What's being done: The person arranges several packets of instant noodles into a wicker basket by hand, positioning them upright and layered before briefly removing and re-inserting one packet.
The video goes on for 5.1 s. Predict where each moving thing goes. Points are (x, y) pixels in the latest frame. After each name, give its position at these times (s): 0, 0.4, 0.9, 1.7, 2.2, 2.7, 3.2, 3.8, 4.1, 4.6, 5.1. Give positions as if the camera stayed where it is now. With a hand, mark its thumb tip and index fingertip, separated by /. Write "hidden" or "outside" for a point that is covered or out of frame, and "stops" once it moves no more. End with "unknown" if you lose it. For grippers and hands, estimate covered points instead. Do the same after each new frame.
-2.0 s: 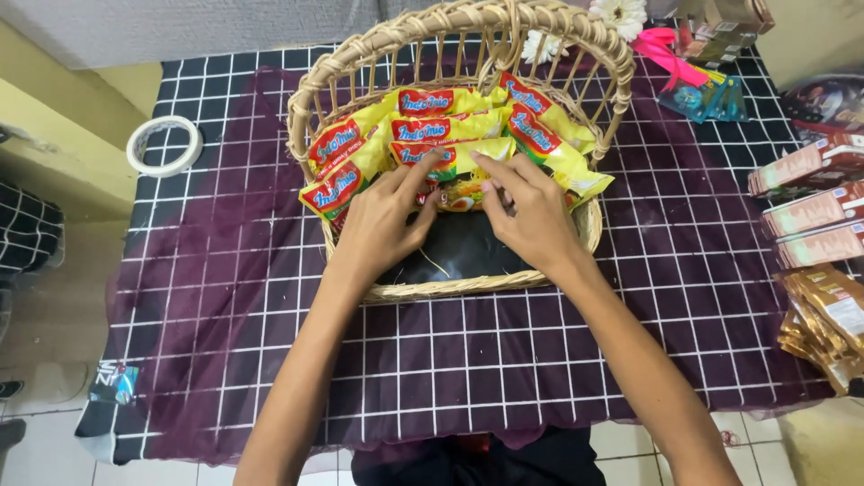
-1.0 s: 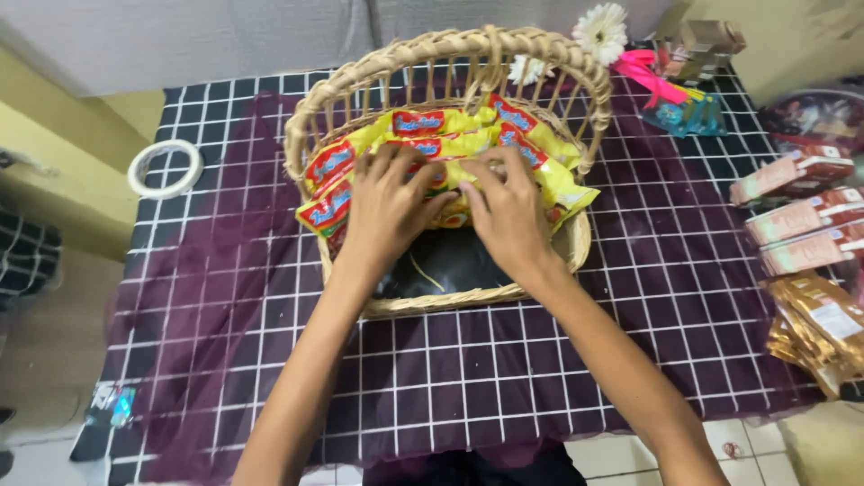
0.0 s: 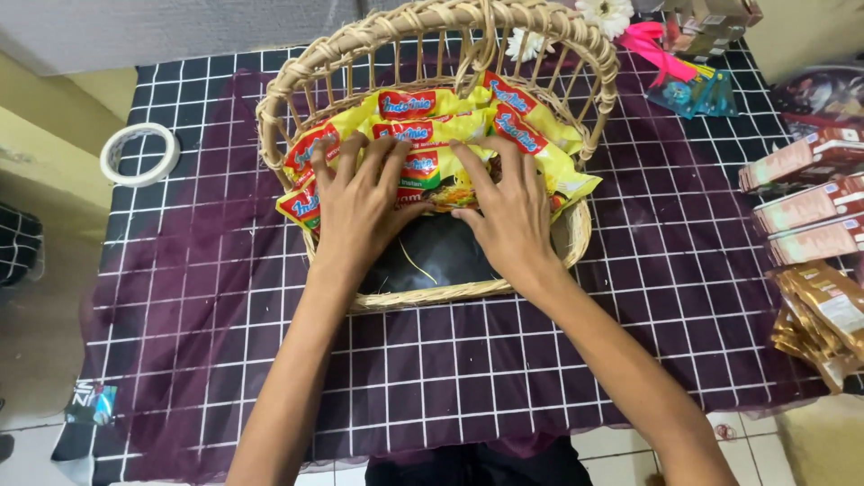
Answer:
left hand: (422, 210)/(404, 144) (422, 210)/(398, 137) (434, 212)/(409, 135) (420, 222)/(430, 147) (422, 222)/(430, 146) (432, 219)/(436, 171) (438, 235)/(418, 237) (434, 231)/(426, 222) (432, 224)/(421, 221) stops
right hand: (461, 212)/(454, 142) (459, 210)/(466, 137) (450, 213)/(478, 125) (462, 216)/(448, 148) (447, 220)/(453, 147) (436, 220)/(449, 226) (438, 215)/(452, 230) (439, 207)/(457, 235) (453, 198)/(479, 232) (443, 209)/(465, 240) (445, 208)/(462, 241)

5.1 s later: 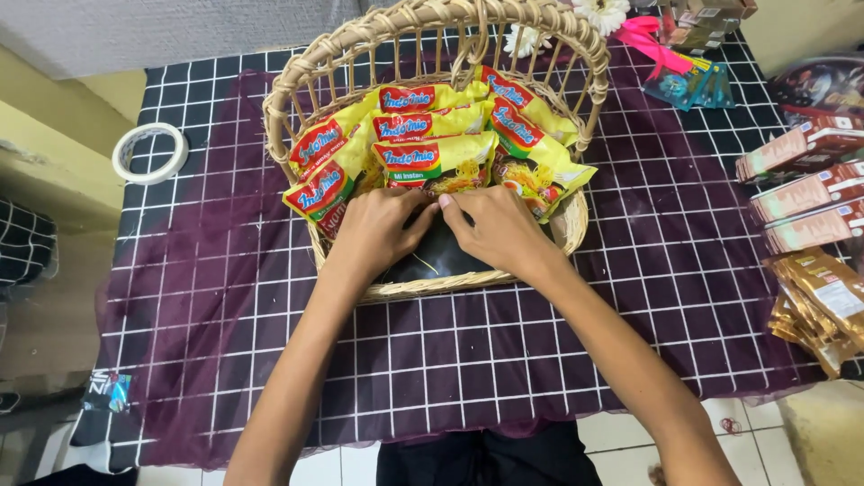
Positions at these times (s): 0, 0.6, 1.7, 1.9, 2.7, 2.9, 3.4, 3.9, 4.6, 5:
left hand: (433, 211)/(424, 208) (429, 211)/(409, 226) (420, 201)/(400, 220) (424, 196)/(404, 211) (435, 211)/(431, 211) (436, 210)/(431, 206) (438, 217)/(420, 220) (428, 221)/(412, 212) stops
right hand: (444, 197)/(461, 229) (455, 192)/(479, 228) (463, 182)/(485, 228) (461, 182)/(483, 229) (449, 187)/(471, 234) (446, 191)/(462, 229) (453, 189)/(472, 224) (453, 216)/(469, 221) stops

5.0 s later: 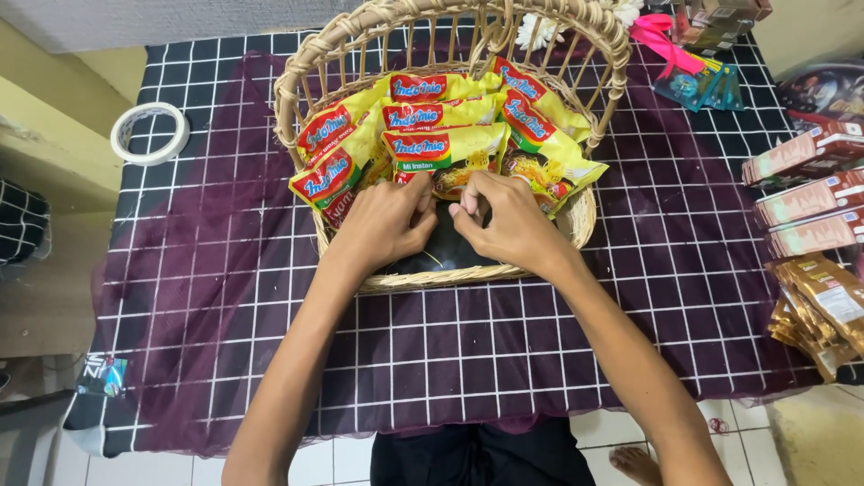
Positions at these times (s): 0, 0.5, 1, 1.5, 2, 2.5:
left hand: (438, 214)/(420, 208) (442, 215)/(423, 210) (444, 212)/(440, 196) (443, 209)/(441, 192) (441, 205)/(443, 178) (439, 207)/(431, 211)
right hand: (458, 208)/(474, 213) (460, 206)/(469, 208) (464, 208)/(450, 190) (472, 206)/(447, 187) (470, 204)/(452, 188) (453, 203)/(441, 192)

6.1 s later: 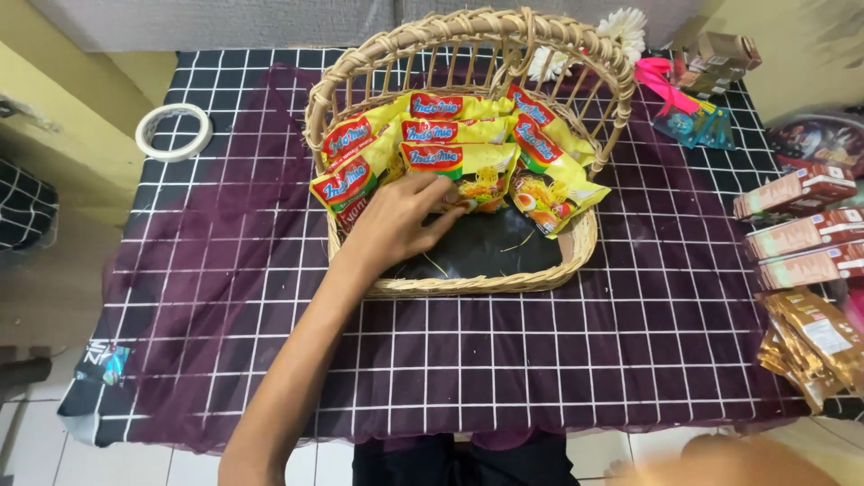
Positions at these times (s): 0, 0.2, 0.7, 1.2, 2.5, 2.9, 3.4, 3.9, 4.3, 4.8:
left hand: (461, 215)/(452, 201) (454, 190)/(449, 181) (437, 199)/(444, 159) (437, 202)/(452, 160) (436, 202)/(452, 158) (436, 204)/(451, 158) (438, 204)/(452, 158) (436, 204)/(453, 155) (435, 205)/(452, 155) (457, 222)/(435, 224)

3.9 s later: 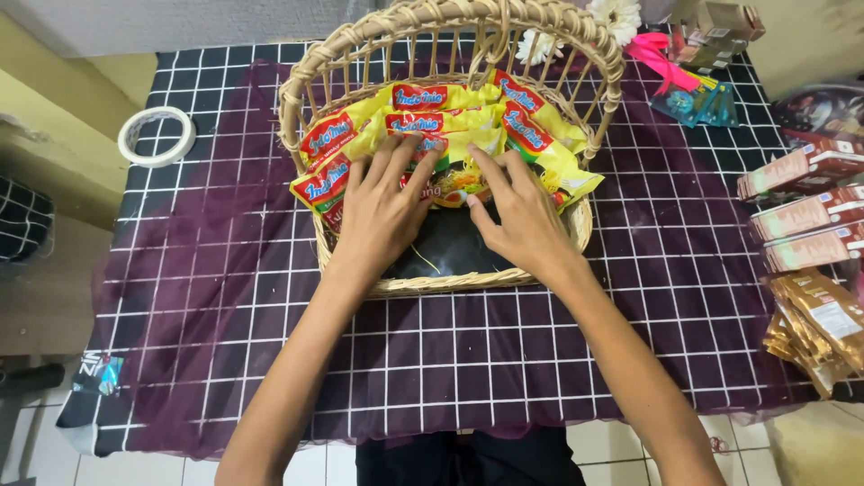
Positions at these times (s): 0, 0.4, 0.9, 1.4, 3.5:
left hand: (424, 201)/(437, 150) (423, 202)/(436, 150) (446, 219)/(424, 221) (442, 223)/(426, 221) (425, 218)/(437, 206)
right hand: (474, 198)/(469, 152) (461, 219)/(446, 205) (455, 226)/(443, 207) (456, 234)/(446, 215) (732, 305)/(747, 310)

